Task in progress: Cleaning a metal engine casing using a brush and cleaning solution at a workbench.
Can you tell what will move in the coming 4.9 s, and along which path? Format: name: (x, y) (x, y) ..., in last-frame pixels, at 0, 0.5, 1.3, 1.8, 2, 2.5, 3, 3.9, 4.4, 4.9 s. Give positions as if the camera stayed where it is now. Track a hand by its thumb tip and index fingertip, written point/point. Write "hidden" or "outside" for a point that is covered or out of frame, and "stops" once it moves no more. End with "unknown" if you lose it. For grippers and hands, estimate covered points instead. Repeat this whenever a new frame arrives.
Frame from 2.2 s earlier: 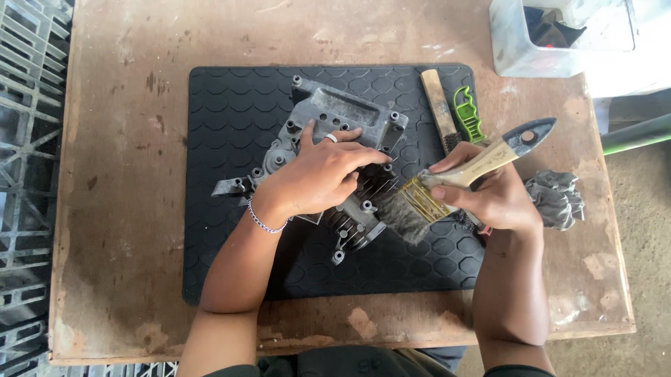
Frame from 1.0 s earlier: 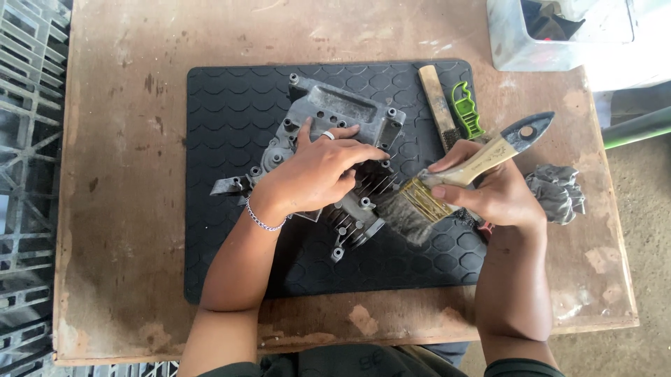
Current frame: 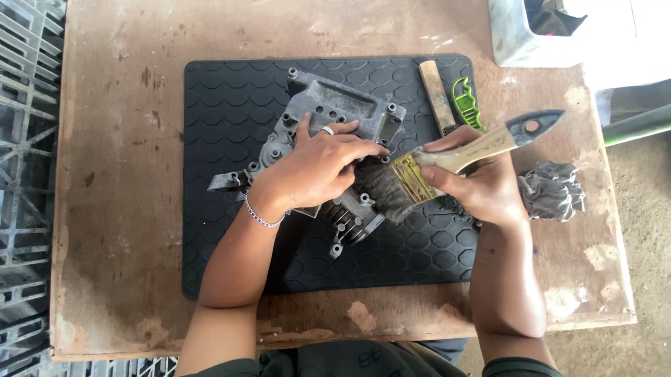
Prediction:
wide paintbrush with wooden handle: (446, 164) (464, 158) (447, 167) (445, 166) (444, 167) (445, 166) (461, 169) (441, 164) (465, 164) (451, 178)
right hand: (422, 177)/(431, 154) (437, 173)/(446, 151) (426, 181)/(428, 163) (422, 179)/(427, 158) (422, 179)/(428, 163) (420, 179)/(426, 155) (434, 183)/(435, 161) (417, 177)/(424, 152) (439, 178)/(441, 154) (429, 195)/(434, 175)

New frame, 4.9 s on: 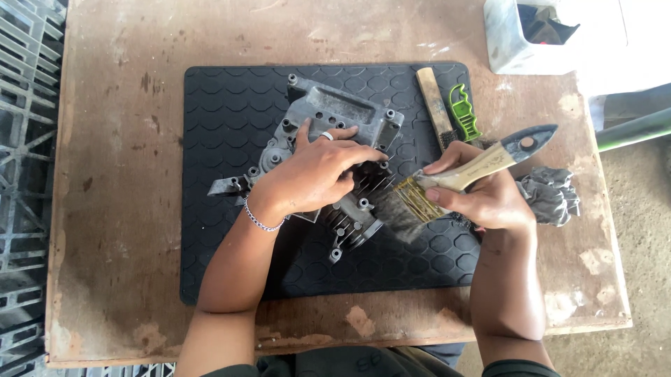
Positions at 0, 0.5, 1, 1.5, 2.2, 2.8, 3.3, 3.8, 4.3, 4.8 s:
wide paintbrush with wooden handle: (450, 181) (445, 175) (440, 170) (455, 181) (459, 177) (458, 184) (453, 183) (443, 171) (458, 171) (465, 185)
right hand: (428, 198)/(432, 178) (422, 188)/(427, 170) (418, 184)/(425, 162) (434, 197)/(435, 177) (433, 192)/(435, 171) (438, 201)/(437, 181) (430, 198)/(430, 179) (418, 187)/(422, 166) (431, 188)/(438, 162) (441, 207)/(438, 181)

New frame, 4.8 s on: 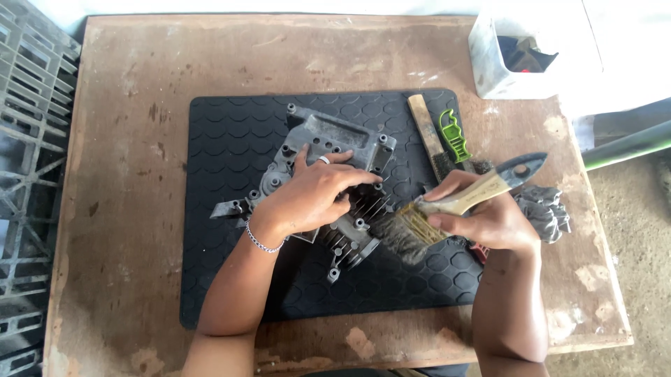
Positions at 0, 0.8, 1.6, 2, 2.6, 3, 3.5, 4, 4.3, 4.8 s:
wide paintbrush with wooden handle: (453, 205) (450, 192) (435, 198) (442, 191) (437, 191) (452, 197) (465, 186) (459, 187) (436, 201) (459, 195)
right hand: (432, 226)/(428, 202) (428, 207)/(430, 180) (412, 210)/(415, 192) (411, 201)/(419, 182) (416, 202)/(419, 184) (427, 211)/(427, 195) (442, 200)/(449, 178) (434, 200)/(440, 180) (419, 214)/(419, 196) (438, 206)/(435, 188)

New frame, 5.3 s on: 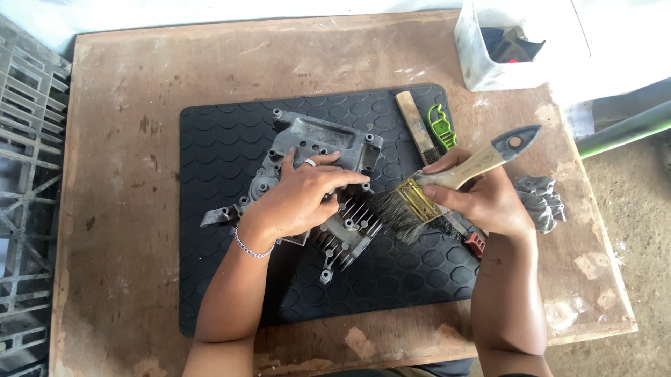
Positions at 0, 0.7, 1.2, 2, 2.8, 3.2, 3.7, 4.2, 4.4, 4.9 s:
wide paintbrush with wooden handle: (447, 182) (443, 190) (452, 178) (419, 188) (431, 196) (419, 187) (444, 190) (442, 191) (419, 188) (430, 180)
right hand: (424, 193)/(428, 175) (413, 209)/(414, 187) (424, 195)/(432, 171) (397, 201)/(403, 179) (412, 212)/(414, 195) (399, 201)/(402, 180) (418, 203)/(417, 183) (420, 207)/(413, 184) (399, 203)/(394, 179) (406, 196)/(406, 173)

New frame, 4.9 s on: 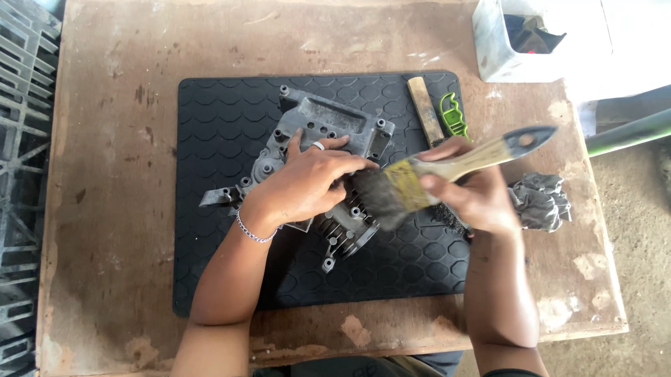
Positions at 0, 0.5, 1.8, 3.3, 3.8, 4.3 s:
wide paintbrush with wooden handle: (443, 171) (452, 183) (432, 173) (447, 179) (449, 181) (444, 189)
right hand: (418, 185)/(419, 161) (425, 195)/(422, 177) (416, 182)/(416, 166) (427, 190)/(424, 170) (425, 190)/(421, 172) (430, 199)/(427, 184)

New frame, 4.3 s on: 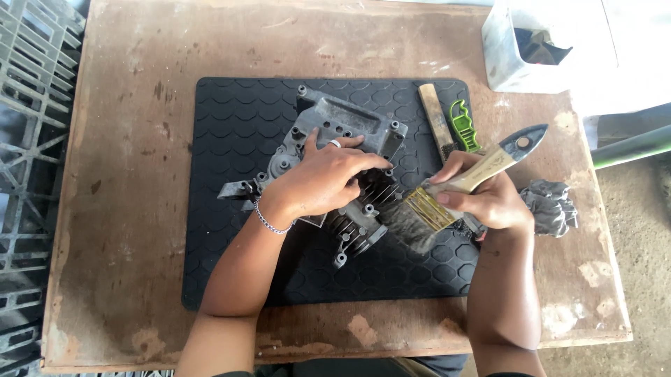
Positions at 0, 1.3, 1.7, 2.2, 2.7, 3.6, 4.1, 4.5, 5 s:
wide paintbrush with wooden handle: (456, 187) (462, 183) (453, 181) (442, 172) (450, 169) (457, 185) (447, 177) (456, 173) (457, 181)
right hand: (442, 197)/(439, 183) (443, 195)/(438, 177) (434, 193)/(432, 174) (426, 184)/(426, 164) (431, 183)/(431, 163) (440, 194)/(435, 181) (431, 184)/(430, 171) (435, 182)/(434, 168) (439, 187)/(435, 177)

